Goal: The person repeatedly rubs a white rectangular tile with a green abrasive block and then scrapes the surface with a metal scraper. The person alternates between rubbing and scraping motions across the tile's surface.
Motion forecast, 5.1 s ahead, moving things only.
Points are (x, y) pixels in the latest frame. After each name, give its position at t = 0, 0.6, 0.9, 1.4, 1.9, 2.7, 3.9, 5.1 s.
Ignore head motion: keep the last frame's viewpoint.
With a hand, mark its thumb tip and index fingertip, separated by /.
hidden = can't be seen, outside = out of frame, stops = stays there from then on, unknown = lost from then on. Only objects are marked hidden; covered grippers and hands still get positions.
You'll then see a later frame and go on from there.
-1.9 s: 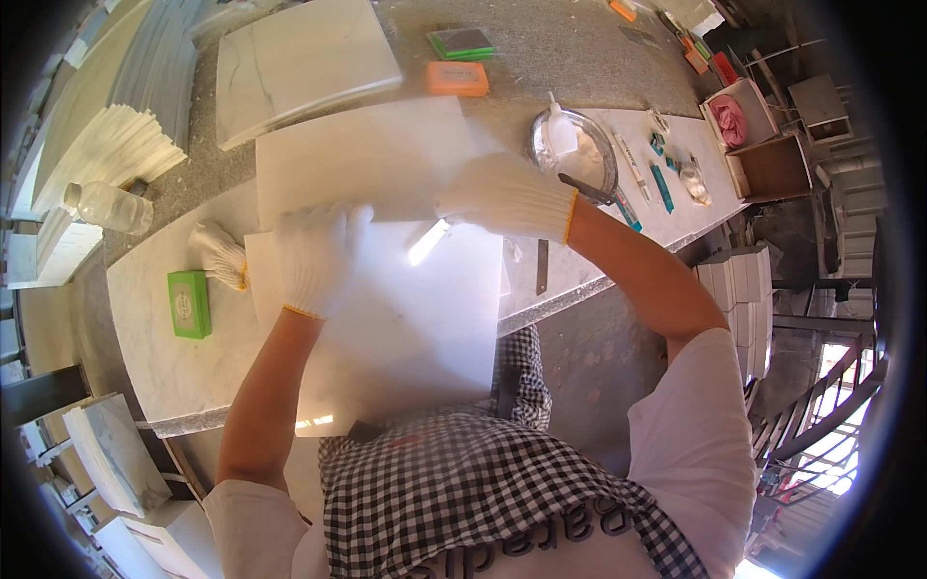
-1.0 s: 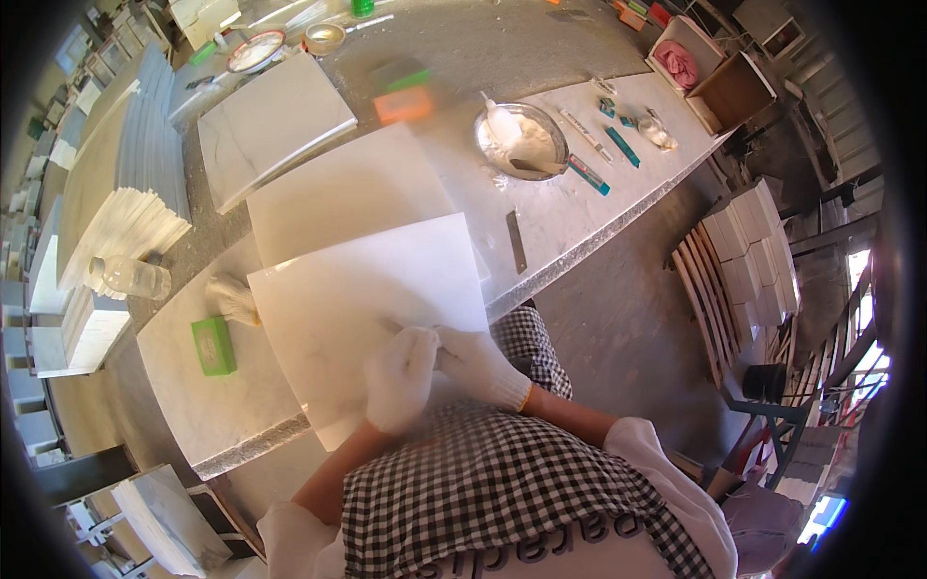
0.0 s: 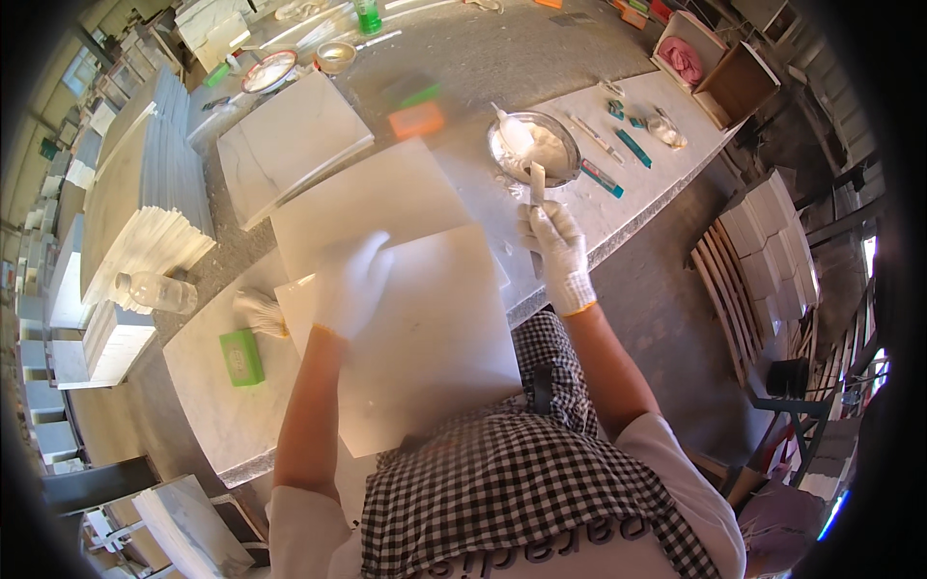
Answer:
metal scraper blade: (537, 185) (572, 144) (560, 144) (568, 144) stops
metal scraper blade: (552, 179) (552, 179) (552, 179) (538, 166) (529, 168) (521, 164) (432, 228) (432, 223)
left hand: (385, 255)/(380, 239) (396, 260)/(394, 247) (393, 265)/(399, 241) (402, 263)/(420, 243) stops
right hand: (534, 213)/(524, 212) (586, 151)/(585, 152) (574, 138)/(574, 125) (562, 175)/(560, 167) (551, 171)/(547, 164) (548, 171)/(538, 163) (475, 223)/(468, 219) (481, 223)/(470, 216)

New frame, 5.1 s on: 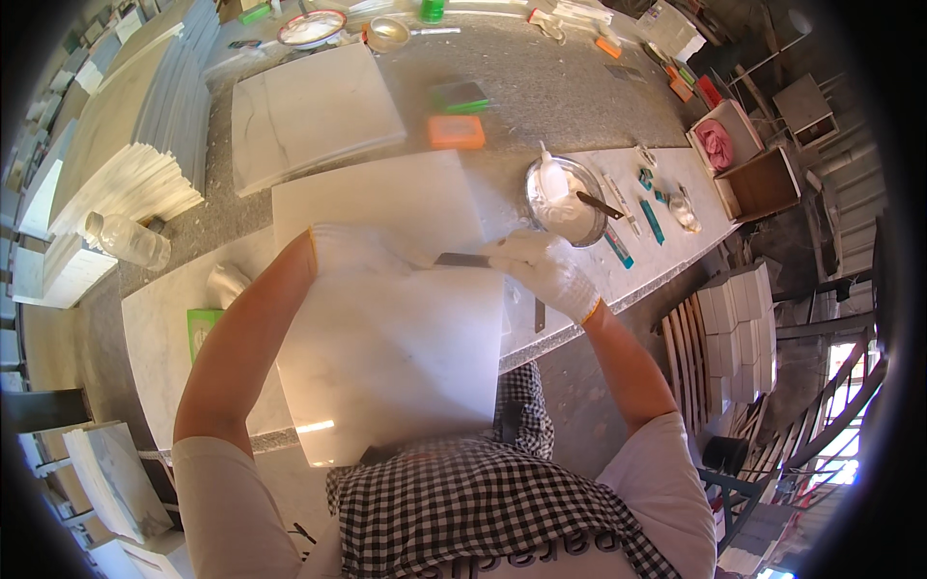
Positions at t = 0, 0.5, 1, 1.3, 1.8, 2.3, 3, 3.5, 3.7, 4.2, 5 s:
metal scraper blade: (462, 261) (437, 334) (441, 302) (430, 312) (435, 297) (439, 280) (435, 280) (434, 282) (439, 291) (435, 280) (435, 279)
right hand: (500, 264)/(489, 253) (462, 354)/(459, 343) (457, 331)/(460, 311) (458, 340)/(465, 324) (459, 329)/(460, 310) (462, 315)/(458, 293) (451, 326)/(449, 292) (449, 331)/(446, 298) (457, 336)/(455, 306) (450, 327)/(448, 293) (456, 324)/(451, 298)

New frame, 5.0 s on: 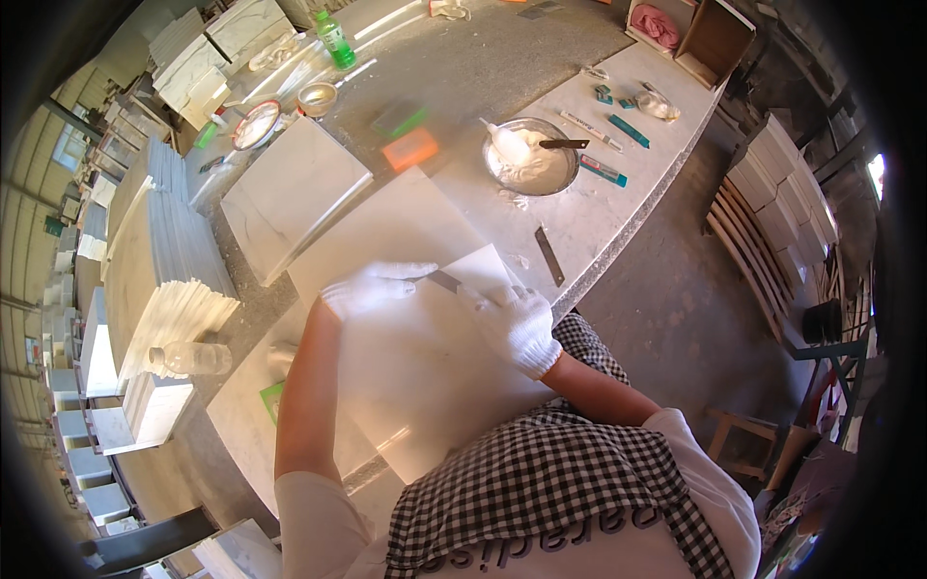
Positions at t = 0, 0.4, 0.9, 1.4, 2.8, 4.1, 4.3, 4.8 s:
metal scraper blade: (446, 281) (450, 285) (447, 281) (449, 284) (464, 294) (448, 281) (451, 284) (485, 282)
right hand: (482, 311)/(467, 291) (483, 316)/(470, 296) (481, 311)/(465, 292) (482, 314)/(466, 293) (498, 316)/(483, 299) (483, 306)/(469, 282) (488, 311)/(471, 291) (517, 308)/(508, 284)

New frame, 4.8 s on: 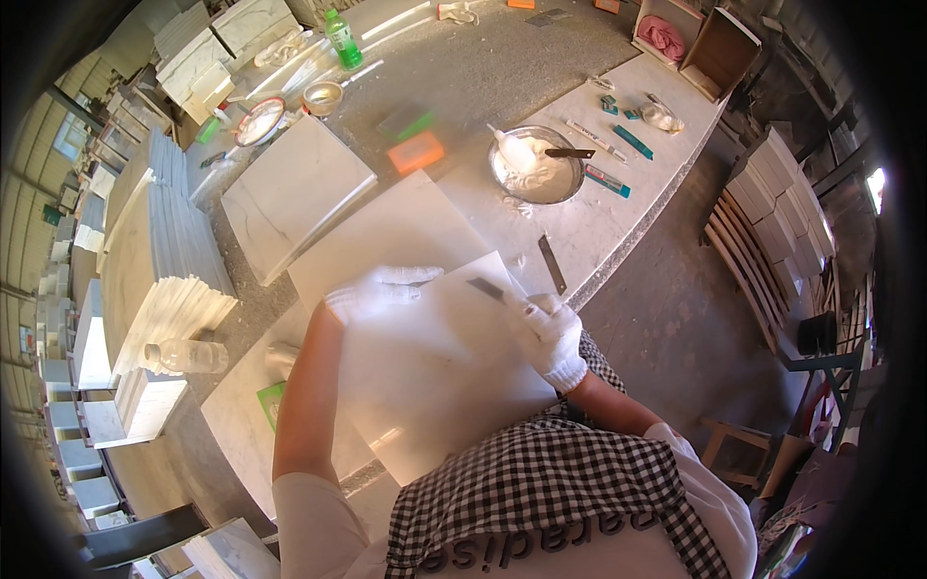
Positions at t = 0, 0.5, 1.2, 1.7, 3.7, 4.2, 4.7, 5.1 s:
metal scraper blade: (488, 288) (534, 278) (471, 299) (453, 292) (539, 191) (468, 265) stops
right hand: (519, 315)/(511, 292) (551, 302)/(549, 282) (502, 322)/(495, 301) (481, 317)/(474, 297) (563, 188)/(557, 191) (497, 256)/(496, 267) (496, 261)/(491, 258) (500, 259)/(495, 258)

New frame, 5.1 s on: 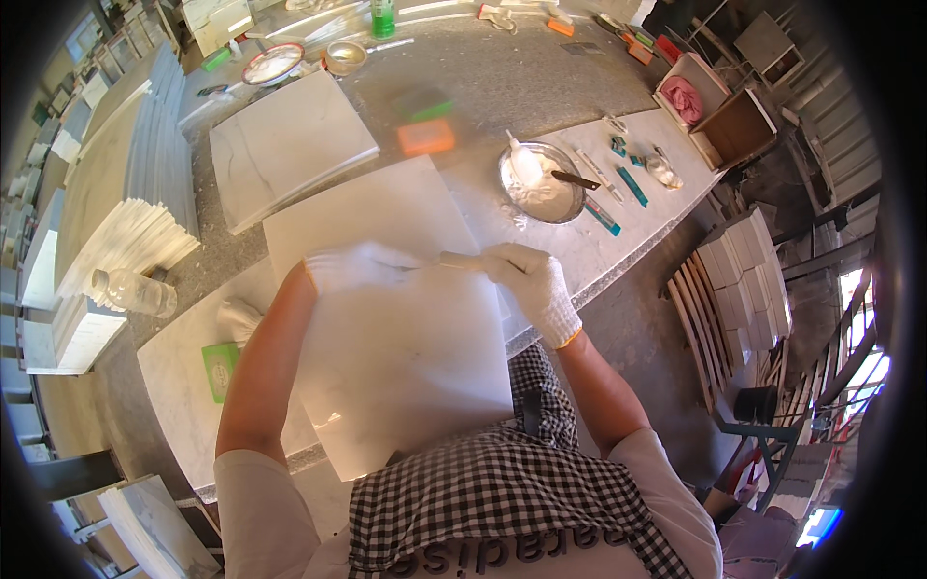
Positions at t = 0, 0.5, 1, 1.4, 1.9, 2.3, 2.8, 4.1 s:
metal scraper blade: (461, 261) (468, 260) (441, 331) (444, 336) (437, 291) (435, 280) (433, 281) (452, 307)
right hand: (490, 263)/(483, 261) (500, 266)/(495, 263) (470, 351)/(467, 333) (469, 356)/(467, 339) (464, 323)/(461, 302) (461, 314)/(457, 293) (458, 317)/(451, 298) (484, 328)/(478, 310)

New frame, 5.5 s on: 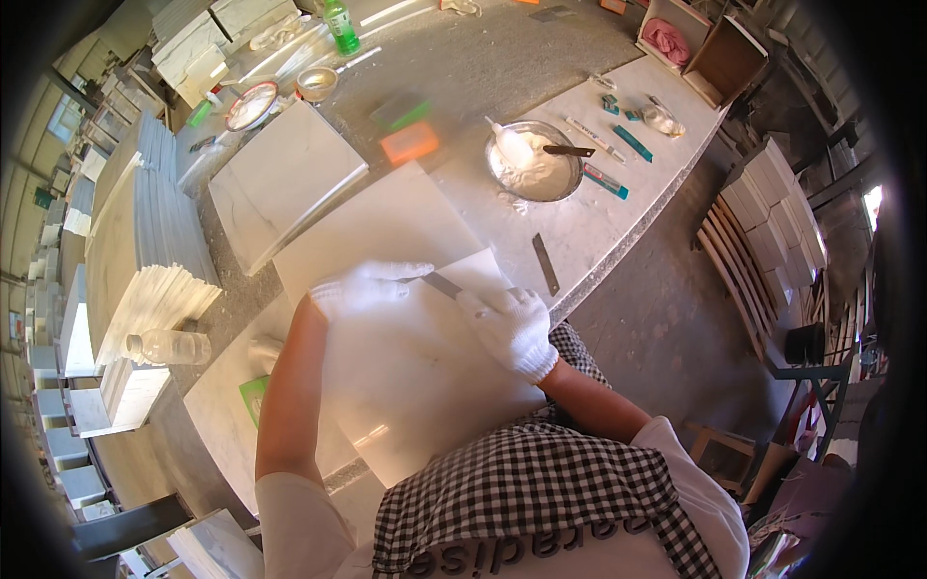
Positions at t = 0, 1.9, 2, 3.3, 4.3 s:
metal scraper blade: (442, 285) (546, 190) (543, 187) (549, 197) (549, 197)
small white squeeze bottle: (511, 146) (511, 146) (511, 146) (458, 282) (454, 276)
right hand: (478, 314)/(466, 296) (554, 177)/(557, 163) (543, 169)/(548, 155) (483, 292)/(487, 276) (476, 289)/(479, 274)

